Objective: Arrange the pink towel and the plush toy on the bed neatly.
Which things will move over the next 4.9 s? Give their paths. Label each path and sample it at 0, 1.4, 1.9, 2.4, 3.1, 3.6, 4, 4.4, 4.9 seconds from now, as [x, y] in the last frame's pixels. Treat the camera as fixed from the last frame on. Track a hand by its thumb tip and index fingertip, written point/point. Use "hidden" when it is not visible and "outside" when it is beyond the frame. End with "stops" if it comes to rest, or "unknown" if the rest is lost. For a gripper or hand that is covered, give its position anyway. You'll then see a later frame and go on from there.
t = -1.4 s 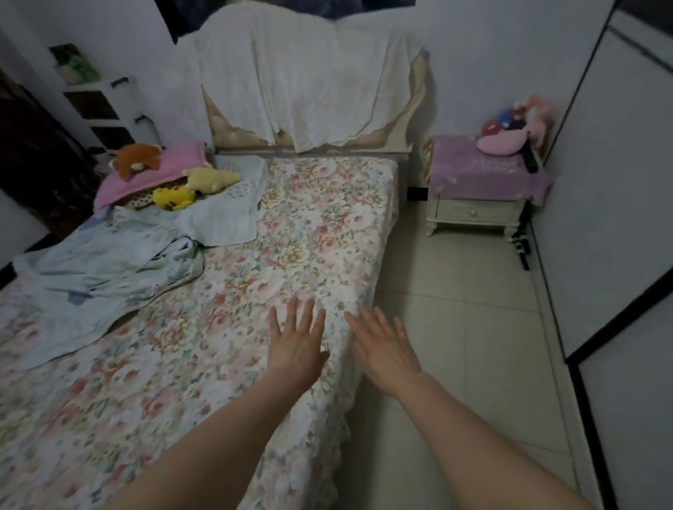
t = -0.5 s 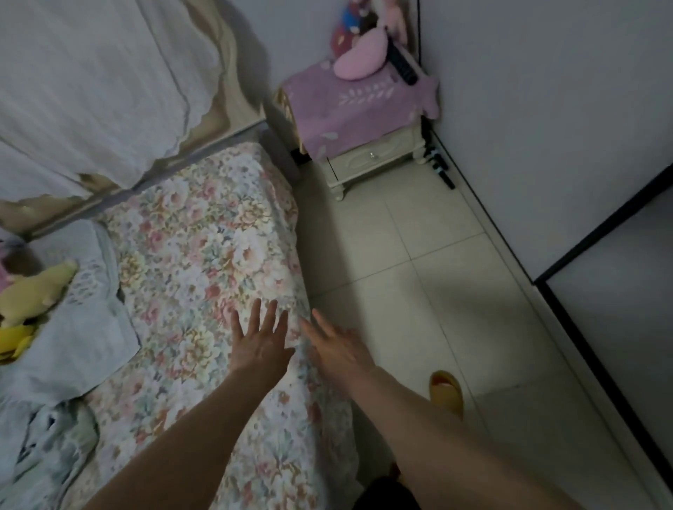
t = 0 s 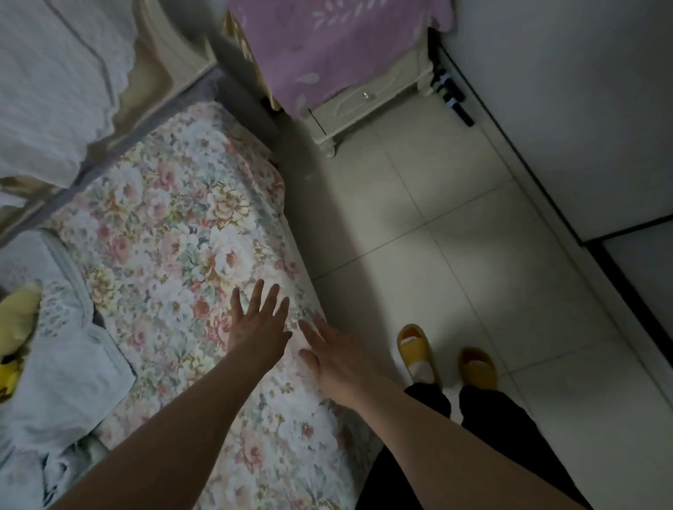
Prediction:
floral bed sheet: [173, 300] [211, 263] [205, 266] [219, 259] [191, 302] stops
left hand: [294, 325]/[287, 288] [288, 260]/[264, 261] [257, 262]/[259, 273] [287, 258]/[282, 253] [295, 285]/[292, 260] [239, 269]/[234, 243] [196, 224]/[191, 200] [189, 183]/[184, 161] [174, 133]/[171, 117]
right hand: [298, 340]/[300, 310] [282, 301]/[276, 286] [275, 286]/[284, 276] [336, 242]/[331, 245] [303, 298]/[305, 272] [266, 260]/[258, 226] [206, 202]/[195, 170] [186, 156]/[182, 132] [181, 106]/[181, 99]

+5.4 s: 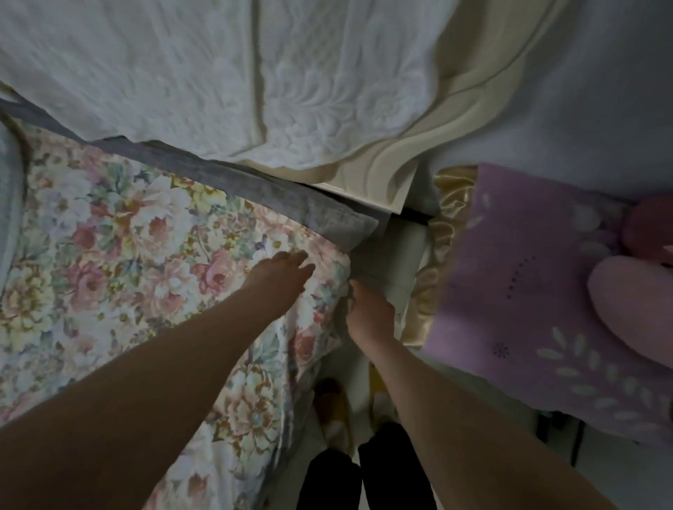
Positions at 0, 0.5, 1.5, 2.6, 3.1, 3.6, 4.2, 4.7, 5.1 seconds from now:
floral bed sheet: [147, 279] [219, 257] [223, 257] outside stops
left hand: [302, 280]/[314, 257] [333, 252]/[342, 239] [317, 244]/[322, 214] [129, 392]/[73, 359] outside outside outside outside outside
right hand: [349, 291]/[349, 283] [351, 271]/[348, 271] [335, 257]/[328, 229] [181, 349]/[111, 319] outside outside outside outside outside

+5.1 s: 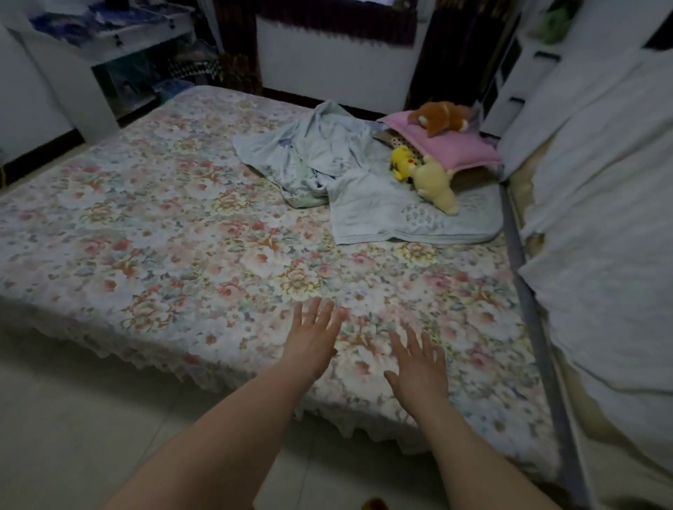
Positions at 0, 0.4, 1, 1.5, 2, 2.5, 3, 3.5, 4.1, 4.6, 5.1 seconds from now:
light blue blanket with heart patches: [352, 174] [352, 174] [352, 174] [352, 174] [352, 174] [366, 189] [379, 192] [384, 202] hidden hidden hidden
left hand: [337, 342]/[342, 304] [447, 339]/[457, 304] [450, 273]/[459, 249] [410, 244]/[415, 223] [365, 228]/[371, 213] [358, 249]/[361, 236] [371, 259]/[368, 261] [397, 284]/[386, 278] unknown
right hand: [388, 363]/[399, 325] [492, 371]/[506, 338] [486, 291]/[498, 267] [437, 277]/[440, 255] [382, 249]/[381, 232] [365, 240]/[367, 234] [378, 257]/[377, 261] [420, 265]/[407, 252] unknown

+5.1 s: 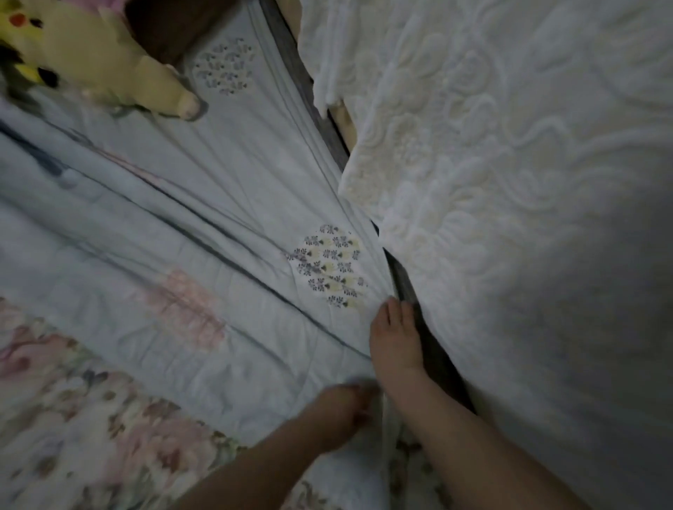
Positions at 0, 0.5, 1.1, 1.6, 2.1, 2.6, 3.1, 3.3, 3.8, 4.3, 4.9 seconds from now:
light blue blanket with heart patches: hidden [157, 281] [161, 424] [254, 422] [307, 429] [297, 432] [226, 408] [176, 400] [125, 357] [67, 380] [54, 441]

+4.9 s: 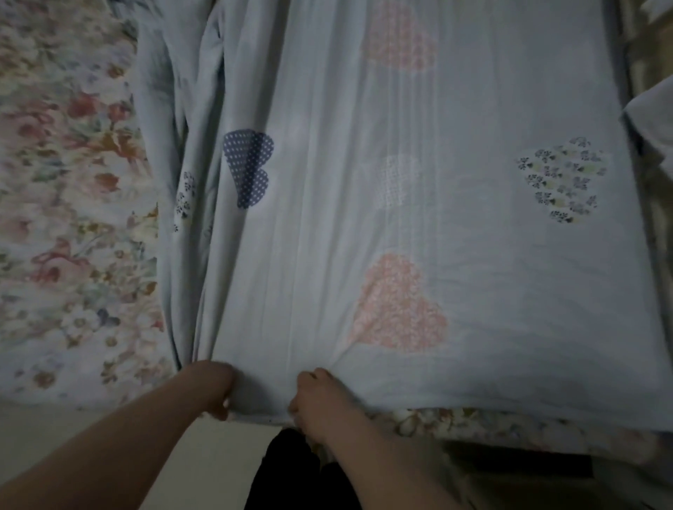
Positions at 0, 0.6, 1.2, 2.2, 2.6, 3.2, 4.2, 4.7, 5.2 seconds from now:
light blue blanket with heart patches: [368, 200] [410, 179] [469, 222] [484, 162] [484, 162] [490, 88] [504, 68] [484, 70] [488, 63]
left hand: [217, 418]/[213, 400] [398, 433]/[409, 408] [486, 432]/[498, 406] [544, 248]/[535, 211] [536, 213]/[523, 184] [508, 144]/[505, 118] [492, 98]/[481, 75] stops
right hand: [304, 407]/[303, 402] [552, 451]/[532, 407] [605, 462]/[614, 445] [571, 266]/[570, 235] [563, 225]/[579, 205] [527, 112]/[532, 93] [550, 73]/[546, 71] [559, 52]/[563, 57] [570, 59]/[558, 65]

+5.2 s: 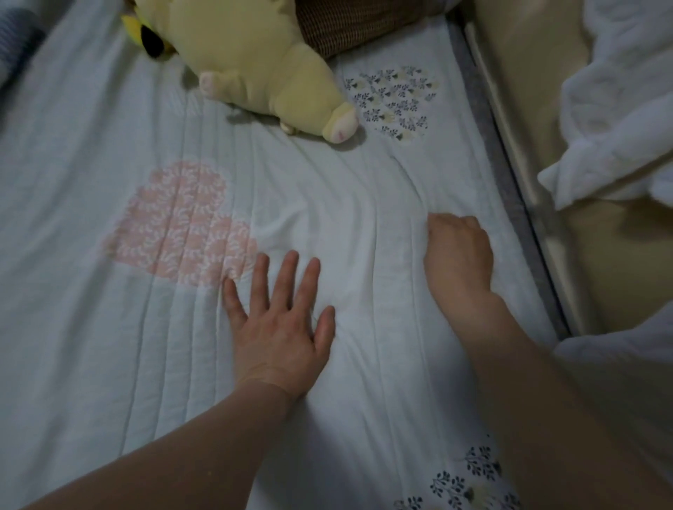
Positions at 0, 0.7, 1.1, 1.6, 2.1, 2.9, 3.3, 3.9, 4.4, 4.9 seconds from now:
light blue blanket with heart patches: [294, 268] [278, 255] [278, 257] [275, 254] [278, 256] [264, 252] [268, 255] [288, 307] [284, 473] [284, 473]
left hand: [327, 307]/[310, 261] [327, 305]/[311, 261] [327, 305]/[311, 261] [326, 307]/[310, 262] [329, 310]/[313, 265] [330, 308]/[315, 262] [326, 305]/[311, 260] [326, 301]/[310, 255] [322, 502]/[314, 387] outside
right hand: [450, 231]/[436, 234] [497, 169]/[492, 157] [495, 179]/[497, 173] [484, 149]/[486, 142] [408, 174]/[434, 159] [463, 113]/[465, 106] [389, 193]/[402, 169] [410, 390]/[418, 345] outside/[477, 502] outside

